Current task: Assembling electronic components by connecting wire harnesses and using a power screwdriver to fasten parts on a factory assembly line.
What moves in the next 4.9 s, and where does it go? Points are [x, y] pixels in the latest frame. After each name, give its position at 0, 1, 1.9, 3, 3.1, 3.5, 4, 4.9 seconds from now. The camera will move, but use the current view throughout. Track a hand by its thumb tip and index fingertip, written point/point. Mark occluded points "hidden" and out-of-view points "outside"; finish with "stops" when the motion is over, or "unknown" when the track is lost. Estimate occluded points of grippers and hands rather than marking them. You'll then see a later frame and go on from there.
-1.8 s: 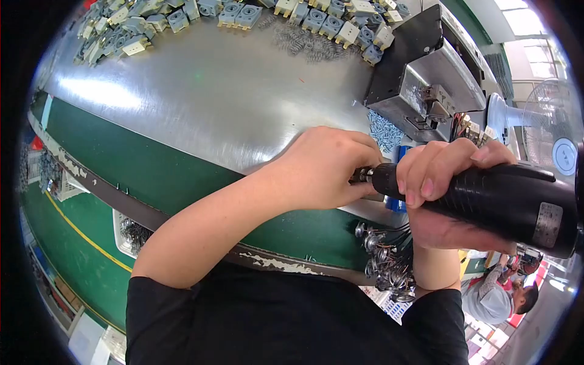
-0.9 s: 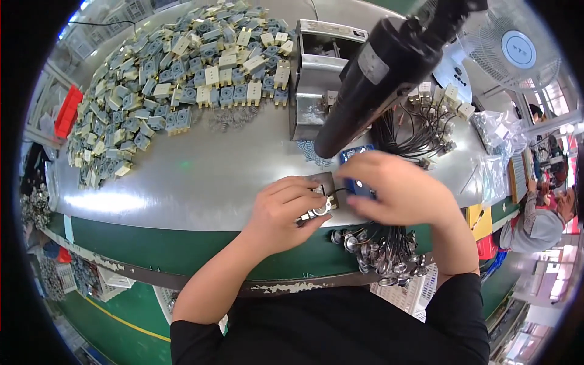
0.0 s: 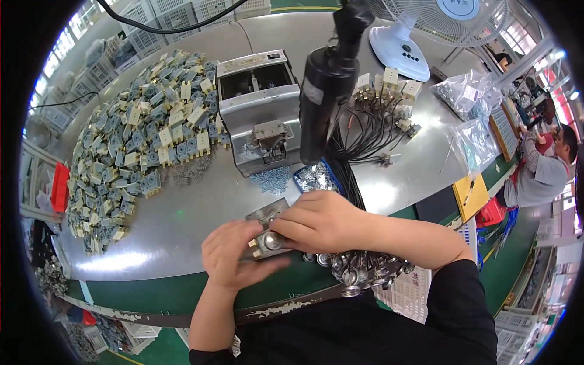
assembled thermostat with black lead: [267, 242] [396, 73] stops
round metal capsule with black lead: hidden hidden [254, 234] [268, 240] [272, 245] [268, 255] [264, 260] [269, 248]
left hand: [282, 253]/[253, 226] [292, 256]/[285, 246] [262, 247]/[251, 219] [270, 247]/[276, 227] [272, 250]/[282, 232] [271, 262]/[277, 240] [275, 276]/[260, 256] [286, 256]/[262, 244]
right hand: [291, 241]/[279, 220] [382, 242]/[370, 235] [289, 228]/[284, 222] [289, 245]/[282, 238] [291, 246]/[287, 240] [291, 254]/[284, 245] [284, 253]/[275, 245] [279, 239]/[281, 234]

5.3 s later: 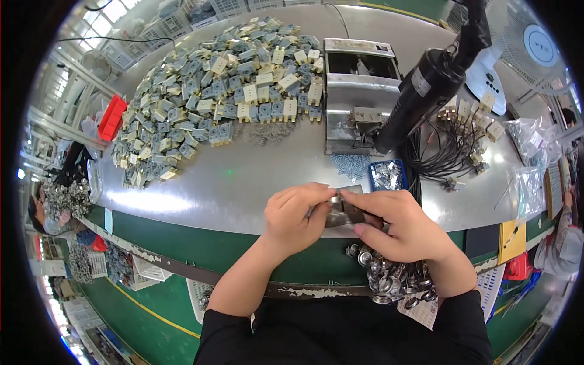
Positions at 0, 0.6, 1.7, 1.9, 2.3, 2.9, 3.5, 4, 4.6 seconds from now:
round metal capsule with black lead: [334, 199] [343, 224] [352, 202] [347, 199] [377, 192] [332, 198] [375, 177] [416, 175] [419, 199]
grey and cream switch body: [226, 133] [226, 133] [226, 133] [226, 133] [220, 134] [253, 200] [272, 255] [341, 206] [341, 203]
left hand: [326, 200]/[332, 195] [335, 220]/[351, 224] [354, 210]/[349, 194] [353, 205]/[350, 193] [233, 146]/[224, 127] [253, 211]/[245, 196] [278, 258]/[265, 243] [342, 216]/[346, 201] [300, 156]/[298, 142]
right hand: [362, 229]/[345, 198] [369, 223]/[366, 212] [381, 214]/[355, 190] [380, 216]/[355, 188] [398, 186]/[392, 172] [388, 184]/[386, 177] [402, 172]/[397, 163] [407, 175]/[401, 160] [409, 194]/[397, 182]

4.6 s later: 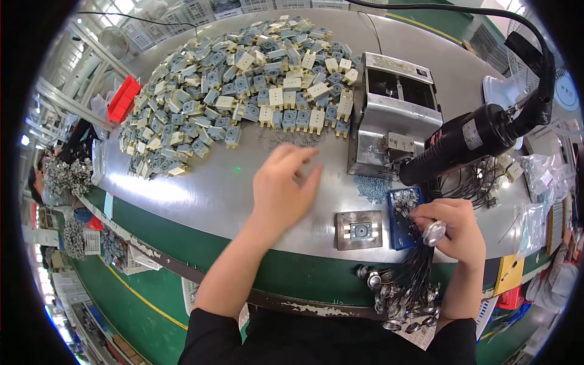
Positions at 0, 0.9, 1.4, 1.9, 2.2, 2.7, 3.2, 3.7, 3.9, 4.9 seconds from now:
round metal capsule with black lead: [434, 233] [387, 230] [383, 206] [370, 220] [362, 230] stops
grey and cream switch body: [361, 231] [361, 231] [364, 230] [358, 232] [354, 232] [350, 230] stops
left hand: [321, 173]/[320, 158] [341, 217]/[347, 208] [358, 240]/[360, 228] [358, 247]/[362, 219] [359, 241]/[364, 216] [362, 242]/[361, 223] stops
right hand: [425, 226]/[416, 213] [415, 244]/[408, 238] [408, 220]/[399, 211] [397, 227]/[390, 218] [387, 228]/[380, 225] [385, 229]/[380, 224] [388, 230]/[377, 221] [389, 233]/[379, 226] [390, 226]/[377, 219] [378, 226]/[373, 216]

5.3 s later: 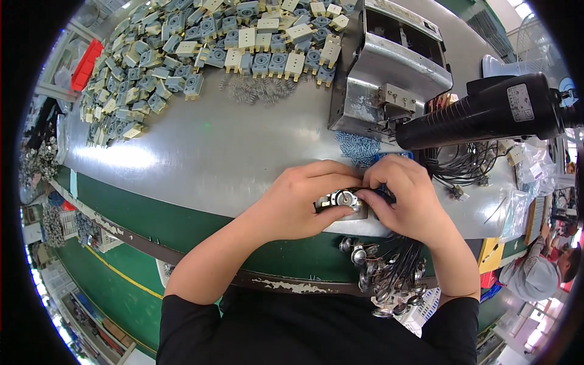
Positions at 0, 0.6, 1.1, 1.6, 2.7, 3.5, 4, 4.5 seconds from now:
black electric screwdriver: [482, 114] [486, 113] [501, 70] [489, 66] [497, 79] [472, 169] [467, 208] [475, 203]
right hand: [365, 192]/[371, 186] [537, 136]/[455, 57] [562, 109]/[470, 19] [552, 94]/[459, 16] [554, 119]/[463, 25] [538, 237]/[437, 71] [416, 261]/[444, 170] [504, 281]/[466, 98]

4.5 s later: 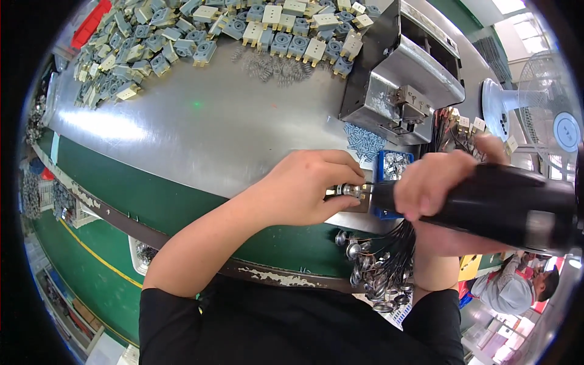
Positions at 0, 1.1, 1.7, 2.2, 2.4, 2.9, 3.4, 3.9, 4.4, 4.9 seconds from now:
black electric screwdriver: [484, 203] [507, 101] [481, 171] [461, 187] [457, 202] [463, 209] [482, 122] [499, 122] stops
round metal capsule with black lead: [350, 190] [344, 193] [351, 189] [345, 191] [346, 190] [345, 189] [351, 209] [350, 194] [353, 203] hidden
grey and cream switch body: [339, 190] [333, 193] [341, 190] [337, 193] [338, 193] [337, 191] [338, 211] [335, 193] [339, 208] hidden
left hand: [350, 202]/[356, 185] [342, 205]/[355, 185] [353, 204]/[356, 184] [351, 205]/[351, 187] [350, 204]/[353, 188] [346, 206]/[353, 189] [350, 215]/[358, 201] [343, 204]/[346, 186] [352, 221]/[345, 198] [347, 249]/[347, 230]
right hand: [513, 266]/[495, 112] [555, 147]/[498, 54] [553, 229]/[472, 60] [519, 257]/[446, 96] [480, 285]/[440, 150] [495, 284]/[475, 102] [513, 174]/[467, 73] [360, 222]/[360, 184] [353, 223]/[367, 199] [503, 141]/[521, 144]

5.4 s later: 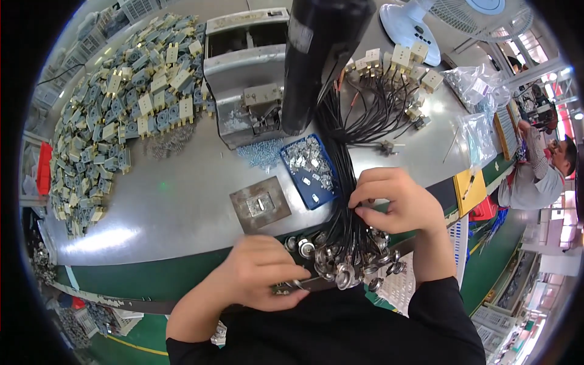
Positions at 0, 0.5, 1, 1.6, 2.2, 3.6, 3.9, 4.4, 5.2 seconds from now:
round metal capsule with black lead: hidden hidden [269, 188] [259, 241] [247, 246] [263, 230] [258, 238] [257, 237] [240, 202]
left hand: [305, 290]/[309, 273] [295, 282]/[290, 272] [305, 297]/[310, 257] [262, 239]/[261, 230] [263, 256]/[245, 243] [265, 248]/[274, 210] [268, 258]/[269, 224] [281, 257]/[256, 228] [234, 203]/[232, 196]
right hand: [365, 206]/[360, 202] [381, 178]/[383, 171] [328, 185]/[329, 177] [283, 232]/[278, 222] [286, 230]/[271, 228] [282, 219]/[279, 215] [277, 235]/[270, 225] [274, 226]/[272, 222] [274, 225]/[247, 195]

